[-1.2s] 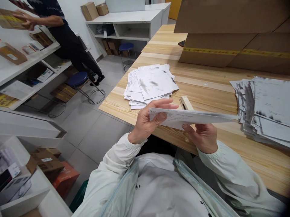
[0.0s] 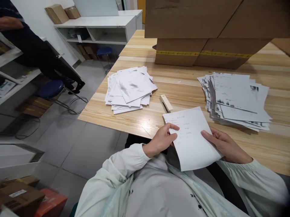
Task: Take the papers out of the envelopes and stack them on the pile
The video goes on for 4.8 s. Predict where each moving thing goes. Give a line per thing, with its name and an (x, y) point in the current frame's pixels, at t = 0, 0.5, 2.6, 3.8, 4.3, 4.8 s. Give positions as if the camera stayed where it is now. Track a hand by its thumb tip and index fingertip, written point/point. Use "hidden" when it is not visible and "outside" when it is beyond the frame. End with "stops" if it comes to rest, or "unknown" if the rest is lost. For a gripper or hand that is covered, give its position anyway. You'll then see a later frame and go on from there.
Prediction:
white papers with handwritten notes: (191, 137) (192, 133) (233, 97) stops
white papers with black smudges: (135, 85) (135, 85) (139, 83) (141, 110) stops
left hand: (177, 136)/(179, 130) (175, 130)/(179, 121) (136, 101)/(134, 92) (136, 132)/(143, 128) stops
right hand: (200, 131)/(194, 130) (227, 118)/(224, 109) (220, 106)/(228, 96) (161, 122)/(158, 114) (159, 124)/(158, 121) (159, 127)/(158, 123)

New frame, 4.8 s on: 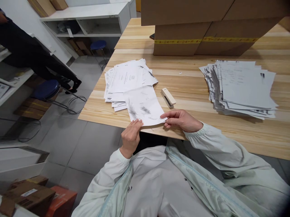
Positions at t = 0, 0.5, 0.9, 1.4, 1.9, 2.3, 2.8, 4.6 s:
white papers with black smudges: (144, 107) (144, 107) (144, 107) (145, 107) (147, 109) (145, 120) (149, 126) (159, 118)
left hand: (138, 127)/(145, 123) (138, 128)/(145, 124) (138, 128)/(145, 124) (138, 127)/(144, 123) (139, 130)/(146, 128) (129, 121)/(124, 111) (141, 127)/(138, 121) (130, 120)/(138, 115)
right hand: (163, 122)/(161, 117) (161, 121)/(161, 120) (164, 120)/(164, 122) (167, 118)/(176, 118) (159, 115)/(160, 108) (162, 128)/(156, 119) (165, 110)/(165, 103) unknown

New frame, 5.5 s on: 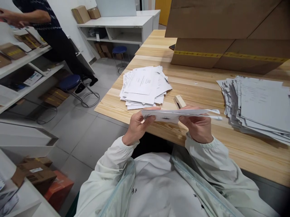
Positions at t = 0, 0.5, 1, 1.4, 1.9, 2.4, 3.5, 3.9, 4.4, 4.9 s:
white papers with black smudges: (174, 115) (177, 112) (207, 135) (210, 146) (209, 137) (215, 136) (198, 141) (168, 133) (211, 118) (268, 98)
left hand: (156, 115)/(160, 111) (156, 115)/(155, 121) (182, 138)/(181, 137) (199, 146)/(200, 139) (196, 138)/(198, 129) (195, 136)/(197, 128) (179, 138)/(184, 132) (153, 140)/(159, 144) (145, 96)/(147, 87) (139, 91)/(143, 83)
right hand: (179, 116)/(181, 115) (181, 116)/(181, 114) (244, 112)/(242, 131) (213, 111)/(224, 124) (207, 110)/(211, 117) (189, 99)/(189, 101) (193, 90)/(190, 92) (186, 139)/(179, 134) unknown

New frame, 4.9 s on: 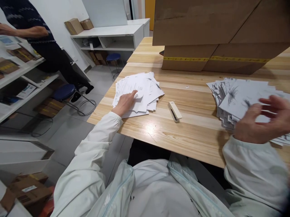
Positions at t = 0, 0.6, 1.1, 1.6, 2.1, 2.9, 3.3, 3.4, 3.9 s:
white papers with printed title and emblem: (134, 89) (133, 94) (135, 94) (136, 95) (157, 118) (158, 133) (159, 140) (159, 141) (158, 143)
left hand: (131, 99)/(135, 91) (142, 113)/(141, 96) (141, 111)/(140, 99) (138, 108)/(139, 102) (153, 138)/(163, 131) (145, 126)/(136, 114) (148, 129)/(142, 116) (148, 130)/(144, 117) (149, 131)/(144, 117)
right hand: (241, 108)/(257, 95) (184, 120)/(180, 114) (184, 120)/(180, 116) (184, 120)/(179, 117) (173, 120)/(164, 119) (173, 124)/(175, 112) (169, 125)/(172, 126) (169, 126)/(174, 129) (171, 130)/(176, 130)

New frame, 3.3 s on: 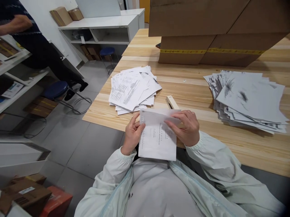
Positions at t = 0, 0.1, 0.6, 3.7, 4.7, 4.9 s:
white papers with printed title and emblem: (158, 134) (158, 135) (157, 137) (166, 118) (148, 140) (148, 144)
left hand: (146, 124)/(140, 112) (147, 125)/(142, 113) (147, 126)/(142, 112) (135, 138)/(136, 141) (127, 132)/(131, 125) (134, 140)/(137, 137)
right hand: (168, 119)/(171, 119) (168, 120)/(173, 123) (170, 124)/(175, 124) (183, 112)/(166, 107) (156, 132)/(154, 133) (163, 135)/(159, 132)

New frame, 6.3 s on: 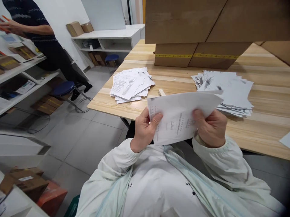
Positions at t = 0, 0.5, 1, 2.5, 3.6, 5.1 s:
white papers with printed title and emblem: (179, 118) (173, 106) (185, 121) (180, 122) (196, 89) (232, 92)
left hand: (161, 113)/(161, 111) (156, 106)/(155, 105) (171, 120)/(173, 114) (166, 113)/(169, 108) (169, 88)/(166, 74) (219, 74)/(206, 72)
right hand: (194, 110)/(192, 111) (183, 106)/(183, 104) (192, 113)/(191, 109) (152, 89)/(150, 87) (203, 93)/(203, 95) unknown

